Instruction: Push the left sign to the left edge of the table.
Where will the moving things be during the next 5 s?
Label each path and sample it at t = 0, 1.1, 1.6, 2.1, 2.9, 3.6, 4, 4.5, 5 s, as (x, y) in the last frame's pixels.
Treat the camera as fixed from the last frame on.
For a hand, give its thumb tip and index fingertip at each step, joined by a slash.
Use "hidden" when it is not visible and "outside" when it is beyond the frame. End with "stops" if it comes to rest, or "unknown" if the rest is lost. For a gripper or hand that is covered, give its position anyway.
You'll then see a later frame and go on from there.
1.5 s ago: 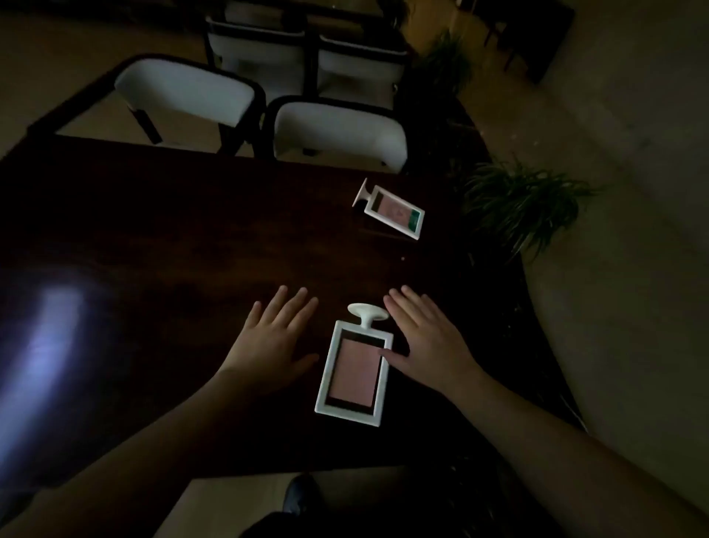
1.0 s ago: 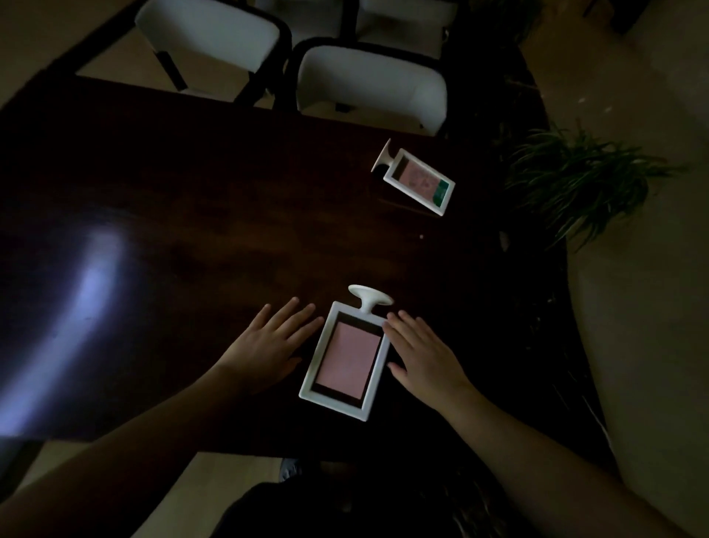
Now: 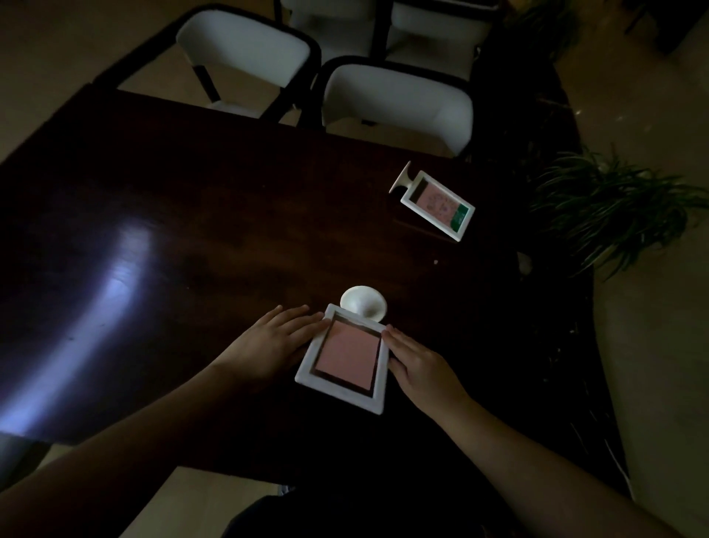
white sign stand with pink card: (348, 354) (359, 312) (358, 313) (357, 311) (297, 322) (180, 329) (146, 305) (118, 287) (84, 262)
left hand: (311, 350)/(327, 315) (325, 314)/(324, 313) (346, 379)/(328, 339) (371, 397)/(350, 354) (319, 404)/(291, 366) (170, 418)/(165, 373) (147, 387)/(139, 347) (124, 367)/(126, 330) (79, 340)/(88, 304)
right hand: (388, 356)/(384, 326) (383, 326)/(382, 320) (376, 359)/(378, 338) (372, 361)/(365, 330) (318, 377)/(307, 346) (198, 401)/(187, 364) (176, 381)/(162, 340) (146, 359)/(136, 323) (107, 338)/(100, 301)

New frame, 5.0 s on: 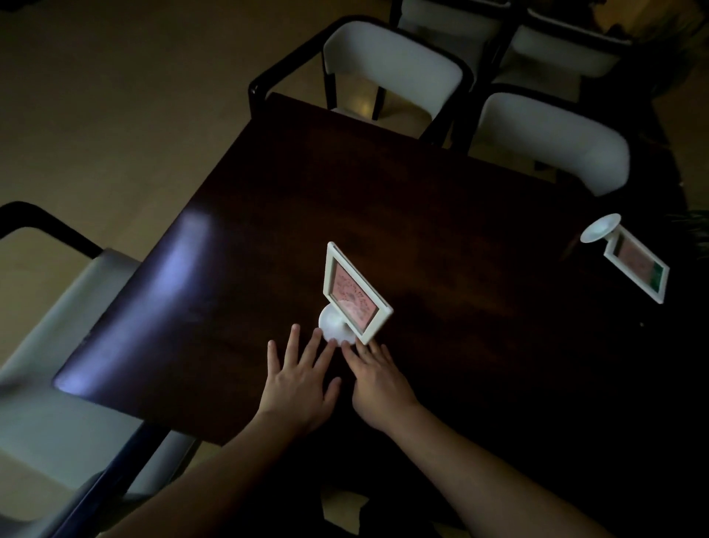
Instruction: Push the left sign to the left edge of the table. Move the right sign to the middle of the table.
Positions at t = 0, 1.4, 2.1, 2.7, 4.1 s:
white sign stand with pink card: (353, 297) (265, 179) (250, 168) (250, 168) hidden
left hand: (338, 375)/(331, 334) (258, 254)/(254, 228) (251, 245)/(246, 219) (328, 279)/(323, 230) (598, 362)/(584, 308)
right hand: (354, 374)/(342, 333) (274, 260)/(268, 229) (259, 251)/(261, 223) (359, 287)/(379, 251) (675, 339)/outside

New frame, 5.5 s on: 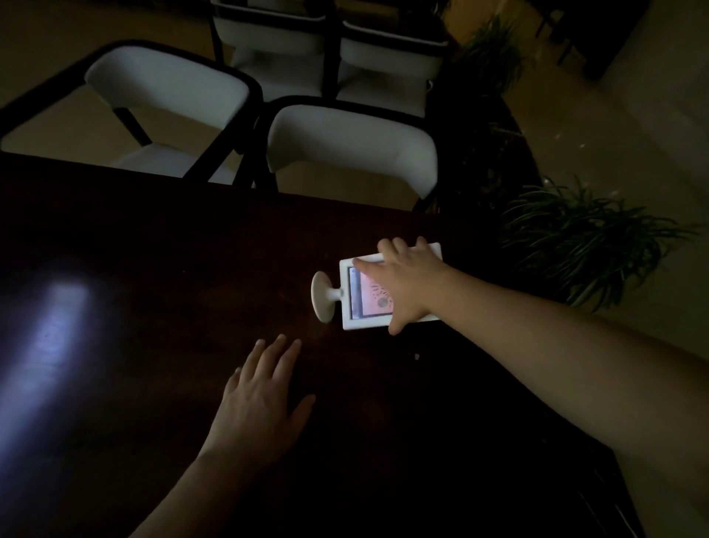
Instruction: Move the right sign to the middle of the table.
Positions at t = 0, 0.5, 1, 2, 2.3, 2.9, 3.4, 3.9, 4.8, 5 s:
white sign stand with pink and green card: (384, 288) (333, 305) (313, 328) (314, 325) (306, 333) (243, 380) (165, 430) (86, 427) outside outside
left hand: (315, 395)/(294, 332) (312, 411)/(289, 346) (311, 420)/(291, 363) (289, 407)/(281, 358) (274, 423)/(268, 370) (208, 495)/(204, 430) outside/(141, 489) outside/(44, 483) outside outside
right hand: (395, 332)/(357, 255) (354, 317)/(286, 298) (313, 388)/(251, 364) (307, 422)/(311, 367) (294, 436)/(299, 377) (229, 504)/(240, 430) outside/(175, 480) outside/(78, 481) outside outside

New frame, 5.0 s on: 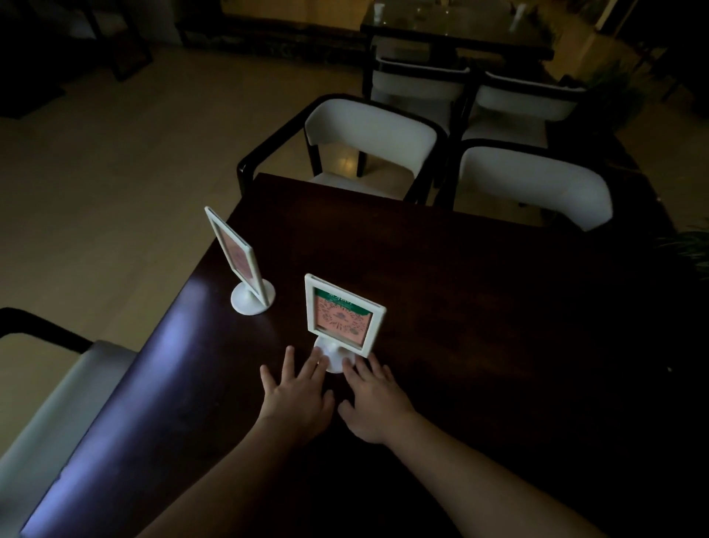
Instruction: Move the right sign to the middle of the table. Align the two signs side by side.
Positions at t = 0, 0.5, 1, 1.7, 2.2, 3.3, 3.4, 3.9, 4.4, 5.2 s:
white sign stand with pink card: (238, 258) (238, 258) (238, 258) (238, 258) (251, 267) (243, 267) (243, 267) (249, 267) stops
white sign stand with pink and green card: (341, 318) (321, 284) (314, 274) (286, 263) (285, 264) (286, 266) (286, 267) (290, 270) stops
left hand: (333, 389)/(323, 353) (302, 350)/(299, 317) (294, 344)/(290, 310) (218, 232)/(230, 191) (232, 243)/(267, 229) (230, 233)/(259, 226) (229, 231)/(259, 226) (238, 231)/(266, 227) stops
right hand: (341, 398)/(346, 354) (311, 357)/(321, 320) (306, 347)/(314, 310) (287, 238)/(292, 201) (302, 246)/(287, 218) (302, 247)/(288, 234) (302, 249)/(287, 234) (306, 251)/(293, 237) stops

